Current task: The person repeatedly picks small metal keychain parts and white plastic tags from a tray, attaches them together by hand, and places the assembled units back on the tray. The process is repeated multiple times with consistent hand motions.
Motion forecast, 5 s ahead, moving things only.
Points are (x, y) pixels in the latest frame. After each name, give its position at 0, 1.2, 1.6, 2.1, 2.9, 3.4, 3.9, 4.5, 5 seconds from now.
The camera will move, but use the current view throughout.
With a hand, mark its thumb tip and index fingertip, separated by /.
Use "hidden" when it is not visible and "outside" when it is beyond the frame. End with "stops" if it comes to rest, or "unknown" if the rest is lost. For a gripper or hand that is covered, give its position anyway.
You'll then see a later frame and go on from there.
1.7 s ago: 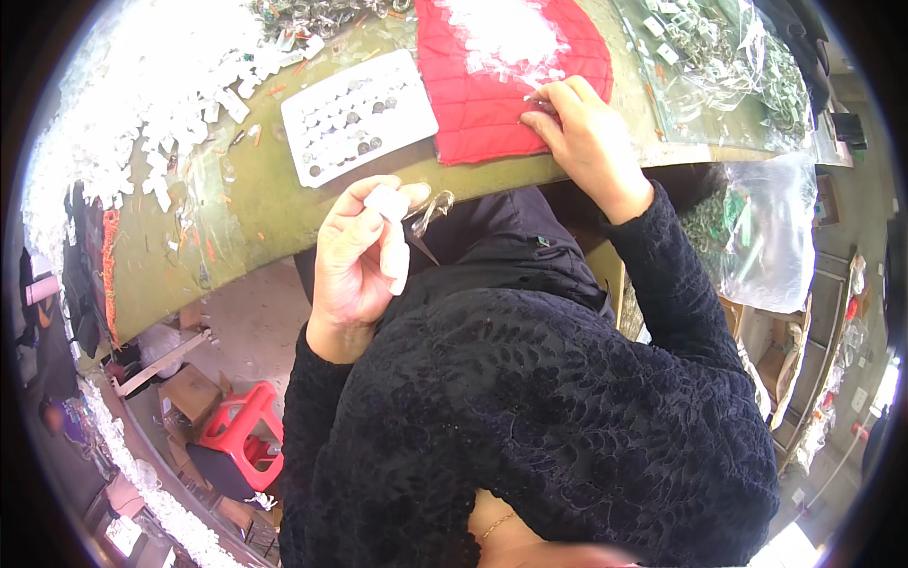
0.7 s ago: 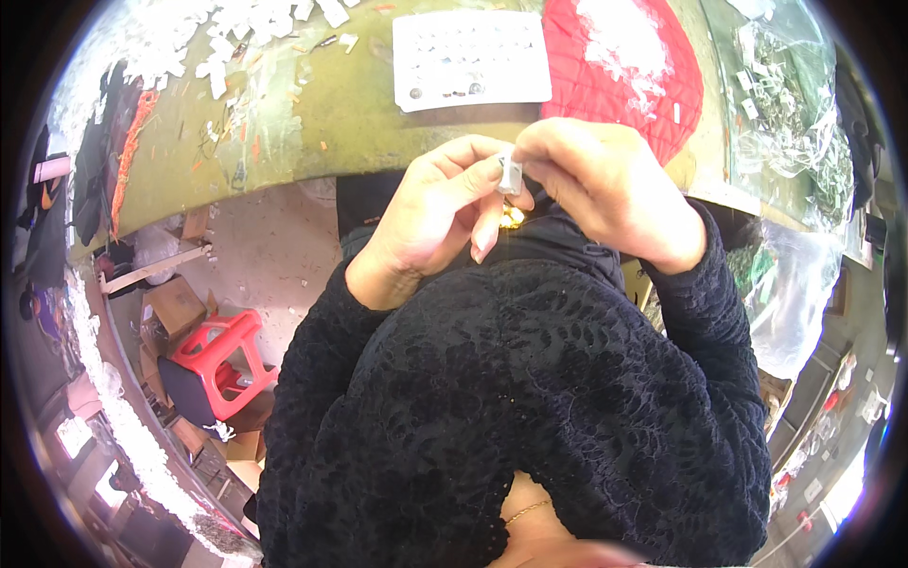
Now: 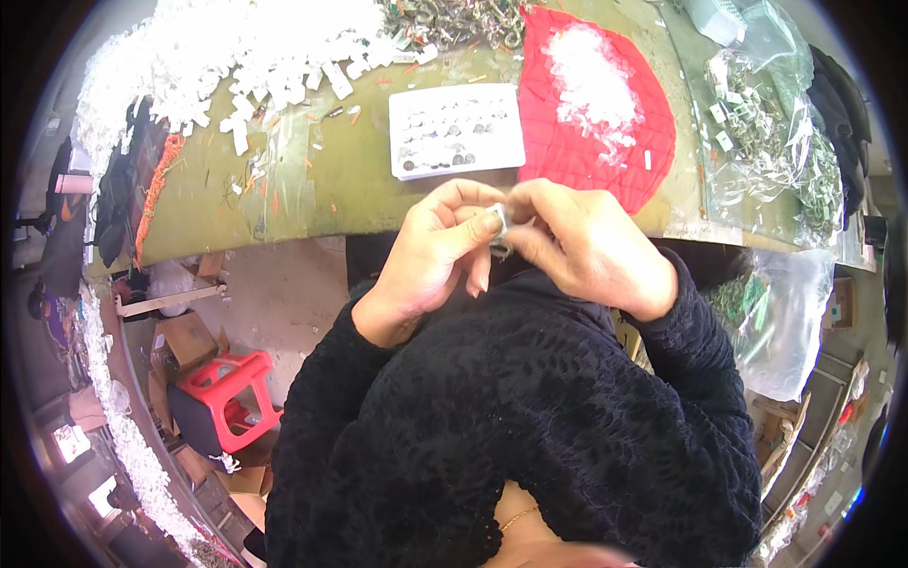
left hand: (499, 212)/(504, 204) (414, 173)/(424, 167) (374, 35)/(382, 29) outside outside outside outside outside outside
right hand: (520, 239)/(525, 217) outside outside outside outside outside outside outside (440, 16)/(434, 0)

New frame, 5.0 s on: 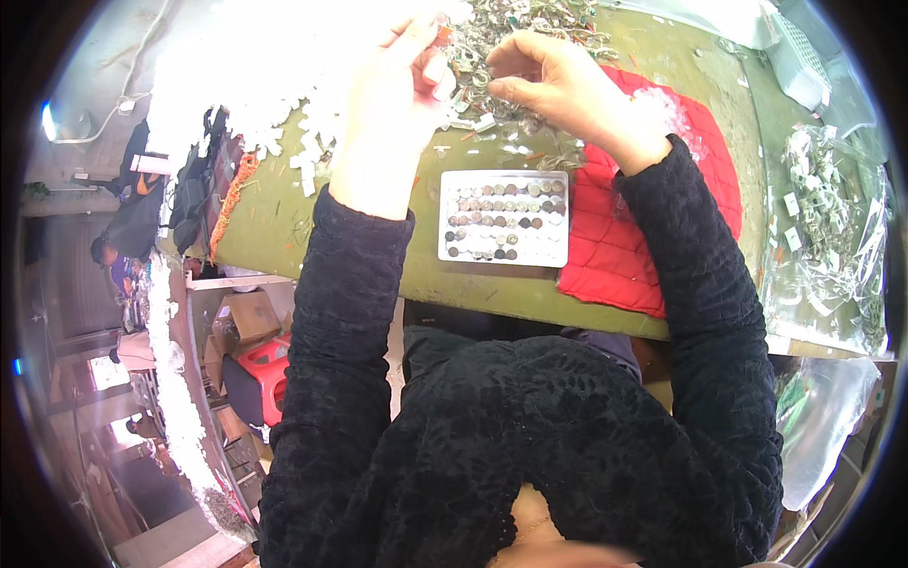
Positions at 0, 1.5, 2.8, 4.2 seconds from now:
white plastic battery case: (443, 82) (481, 118) (482, 120) hidden
coiled wire light string: hidden (509, 56) (520, 41) (479, 270)
left hand: (422, 25)/(431, 18) (468, 46)/(476, 49) (462, 59)/(471, 51) (467, 269)/(474, 263)
right hand: (494, 87)/(490, 63) (530, 27)/(523, 32) (544, 30)/(534, 35) (490, 288)/(470, 266)

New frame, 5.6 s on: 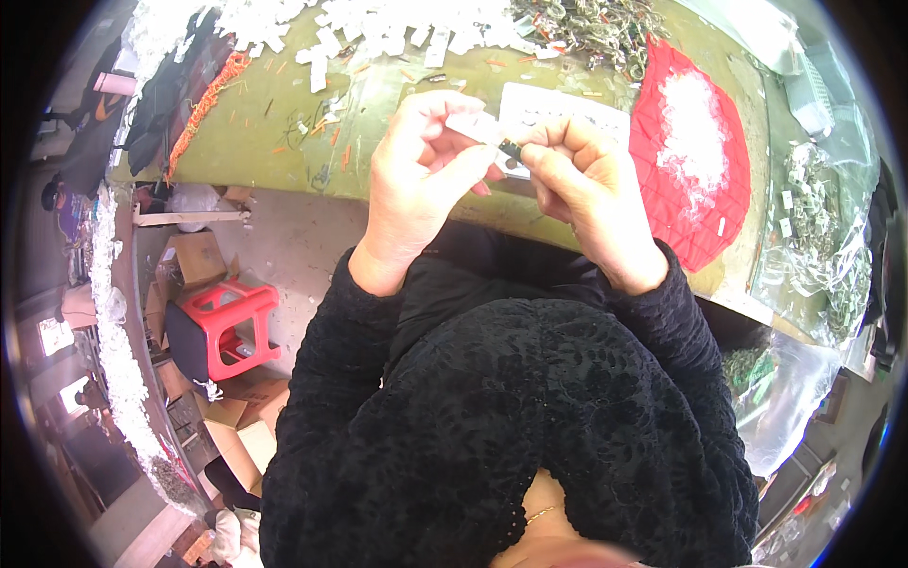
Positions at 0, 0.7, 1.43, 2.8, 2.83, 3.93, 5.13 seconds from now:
white plastic battery case: (475, 128) (481, 150) (495, 152) (489, 187) (491, 188) (506, 183) (545, 242)
coiled wire light string: (512, 149) (508, 156) (513, 177) (525, 251) (524, 248) (525, 253) hidden
left hand: (486, 149)/(469, 99) (495, 166)/(500, 146) (491, 159)/(494, 138) (475, 198)/(505, 174) (481, 200)/(509, 174) (500, 192)/(522, 175) (538, 251)/(549, 242)
right hand: (529, 149)/(521, 150) (534, 157)/(527, 158) (522, 182)/(525, 153) (604, 159)/(605, 149) (604, 159)/(606, 150) (589, 156)/(599, 142) (548, 261)/(560, 252)

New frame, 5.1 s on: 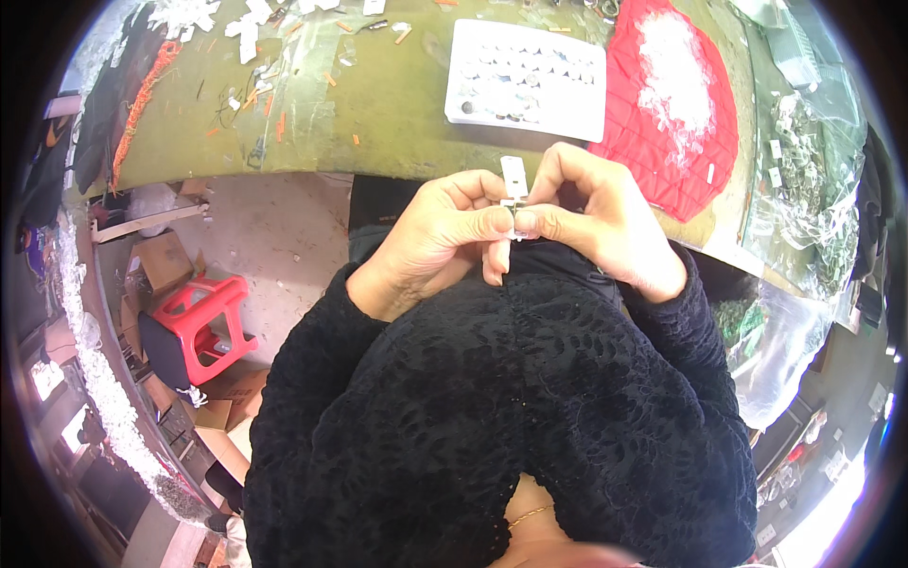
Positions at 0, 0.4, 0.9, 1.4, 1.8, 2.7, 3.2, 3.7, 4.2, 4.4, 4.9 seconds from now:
white plastic battery case: (516, 196) (493, 167) (492, 154) (503, 175) (531, 208) (516, 193) (532, 196) (539, 202) (544, 196) (540, 207) (537, 208)
coiled wire light string: hidden hidden hidden hidden hidden (532, 254) (536, 252) (557, 240) hidden hidden hidden
silver button battery: hidden (546, 84) (527, 132) (507, 191) hidden hidden hidden hidden hidden hidden hidden
left hand: (508, 207)/(521, 196) (483, 181)/(511, 167) (478, 160)/(503, 153) (498, 177)/(516, 173) (519, 221)/(537, 213) (510, 192)/(523, 168) (516, 195)/(536, 178) (525, 198)/(549, 180) (527, 187)/(552, 189) (518, 188)/(546, 194) (521, 194)/(548, 198)
right hand: (521, 218)/(535, 207) (559, 114)/(556, 96) (543, 144)/(544, 125) (525, 194)/(520, 174) (533, 218)/(510, 172) (542, 224)/(534, 189) (554, 240)/(551, 203) (674, 166)/(668, 153) (594, 195)/(584, 175) (565, 210)/(562, 189) (581, 206)/(576, 175)

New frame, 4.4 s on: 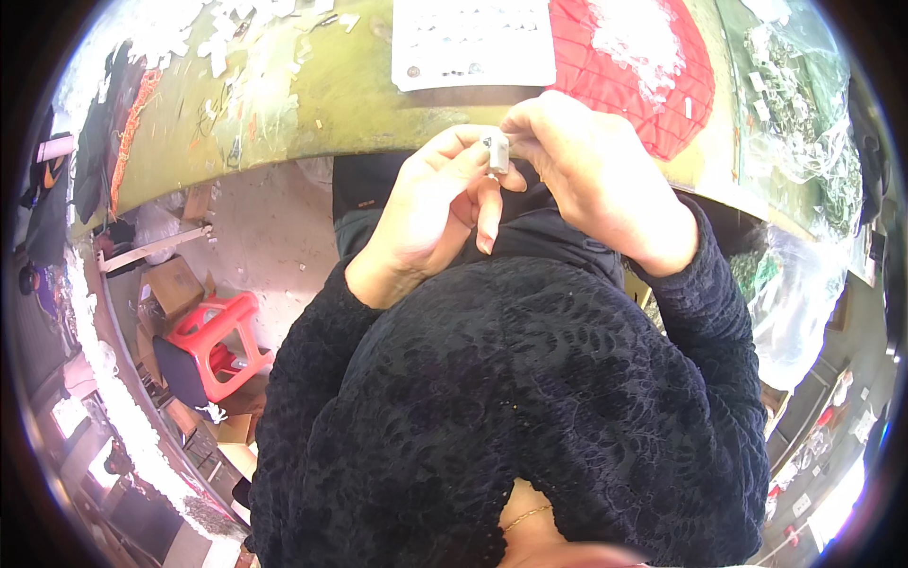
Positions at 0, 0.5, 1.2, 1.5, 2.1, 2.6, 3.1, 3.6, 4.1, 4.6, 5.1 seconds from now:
white plastic battery case: (498, 153) (497, 156) (522, 171) (524, 142) (717, 42) hidden hidden hidden hidden hidden hidden
white plastic battery case: hidden hidden hidden hidden hidden hidden (415, 19) (355, 64) (323, 103) (347, 68) (355, 42)
coiled wire light string: hidden hidden hidden hidden hidden hidden hidden hidden hidden outside (420, 31)
left hand: (472, 138)/(506, 142) (476, 144)/(508, 146) (504, 158)/(529, 165) (511, 130)/(533, 132) (449, 16)/(451, 2) outside (397, 32)/(390, 3) (323, 61)/(357, 32) (312, 66)/(348, 42) (348, 2)/outside (405, 32)/(408, 36)
right hand: (523, 151)/(514, 129) (538, 143)/(525, 112) (540, 186)/(554, 171) (624, 73)/(603, 47) (714, 59)/(719, 24) (700, 31)/(702, 5) (436, 36)/outside (422, 37)/(389, 5) outside outside (440, 40)/(429, 11)

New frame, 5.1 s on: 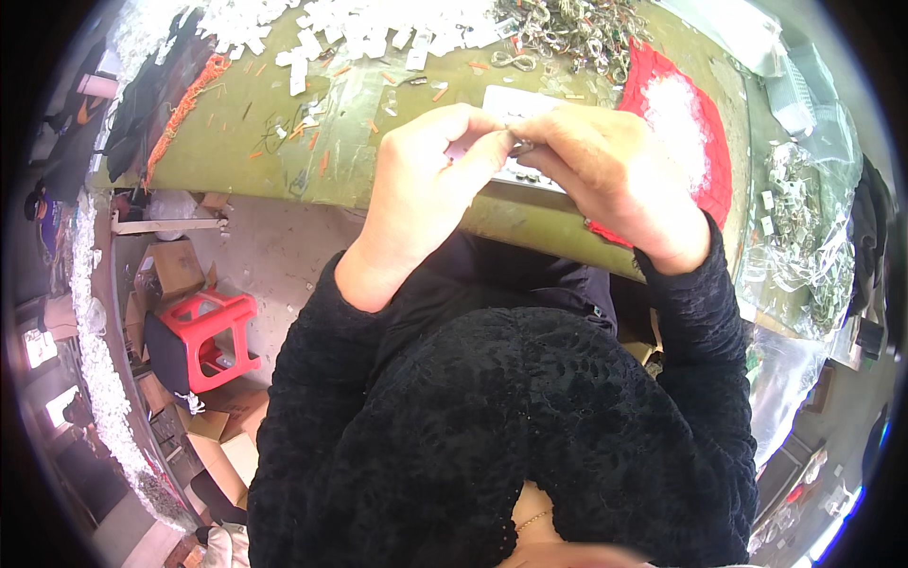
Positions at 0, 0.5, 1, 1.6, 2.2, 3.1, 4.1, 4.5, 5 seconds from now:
white plastic battery case: (463, 137) (476, 115) (489, 94) (479, 123) (481, 140) (453, 136) (452, 142) (419, 124) (454, 133)
coiled wire light string: (519, 145) (531, 133) (509, 106) (499, 133) (500, 156) (492, 171) (489, 169) (474, 177) (494, 217)
left hand: (505, 140)/(504, 140) (468, 93)/(491, 97) (486, 90)/(493, 47) (490, 153)/(512, 132) (498, 178)/(497, 142) (469, 155)/(477, 130) (454, 154)/(478, 135) (418, 137)/(442, 113) (442, 146)/(471, 127)
right hand: (535, 160)/(536, 136) (541, 146)/(539, 115) (515, 117)/(520, 111) (509, 143)/(512, 128) (522, 154)/(514, 160) (503, 174)/(509, 165) (493, 173)/(496, 166) (609, 135)/(612, 121) (602, 144)/(604, 135)

